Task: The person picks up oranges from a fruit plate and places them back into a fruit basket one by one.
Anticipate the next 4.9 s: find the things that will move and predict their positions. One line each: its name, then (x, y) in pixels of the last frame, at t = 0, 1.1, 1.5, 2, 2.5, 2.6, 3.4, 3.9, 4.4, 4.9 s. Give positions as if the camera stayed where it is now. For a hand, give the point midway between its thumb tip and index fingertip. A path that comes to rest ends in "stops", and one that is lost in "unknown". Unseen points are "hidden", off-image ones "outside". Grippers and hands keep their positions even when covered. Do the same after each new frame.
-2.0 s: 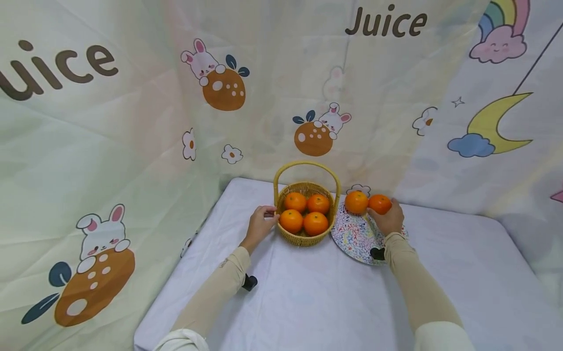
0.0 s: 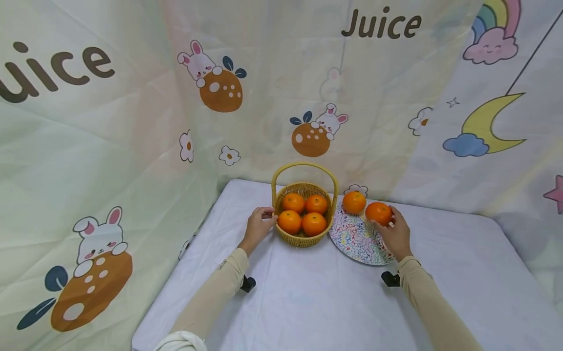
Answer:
orange: (378, 214) (321, 221) (308, 224) (303, 224) stops
right hand: (385, 214) (326, 221) (311, 225) (306, 225) (306, 224) (306, 224) (312, 225) (335, 225) (363, 211) (370, 197)

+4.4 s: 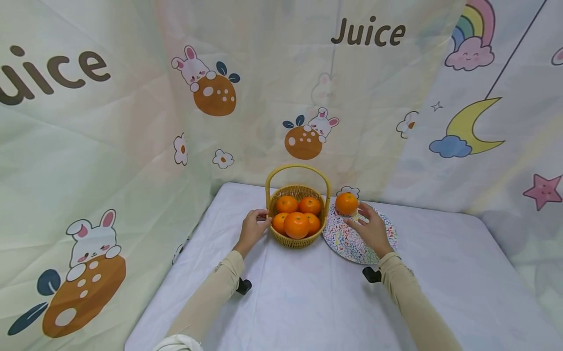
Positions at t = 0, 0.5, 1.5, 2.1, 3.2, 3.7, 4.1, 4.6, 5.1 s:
orange: (347, 204) (347, 204) (346, 204) (347, 205) (348, 213) (352, 223) (337, 220) (313, 209) (298, 196)
right hand: (355, 211) (362, 198) (356, 202) (351, 204) (354, 213) (358, 224) (344, 221) (320, 209) (303, 196)

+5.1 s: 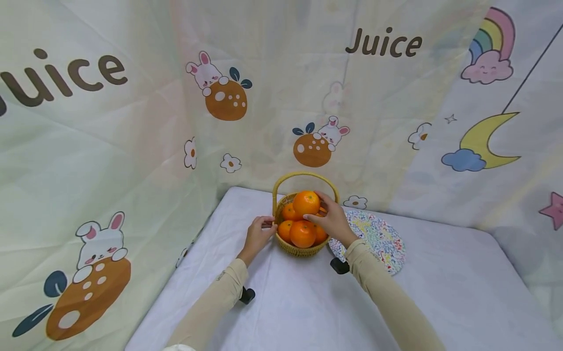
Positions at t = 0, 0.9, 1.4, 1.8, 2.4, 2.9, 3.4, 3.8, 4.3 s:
right hand: (311, 204) (312, 203) (311, 204) (311, 207) (311, 207) (310, 207) (311, 206) (312, 206) (323, 214)

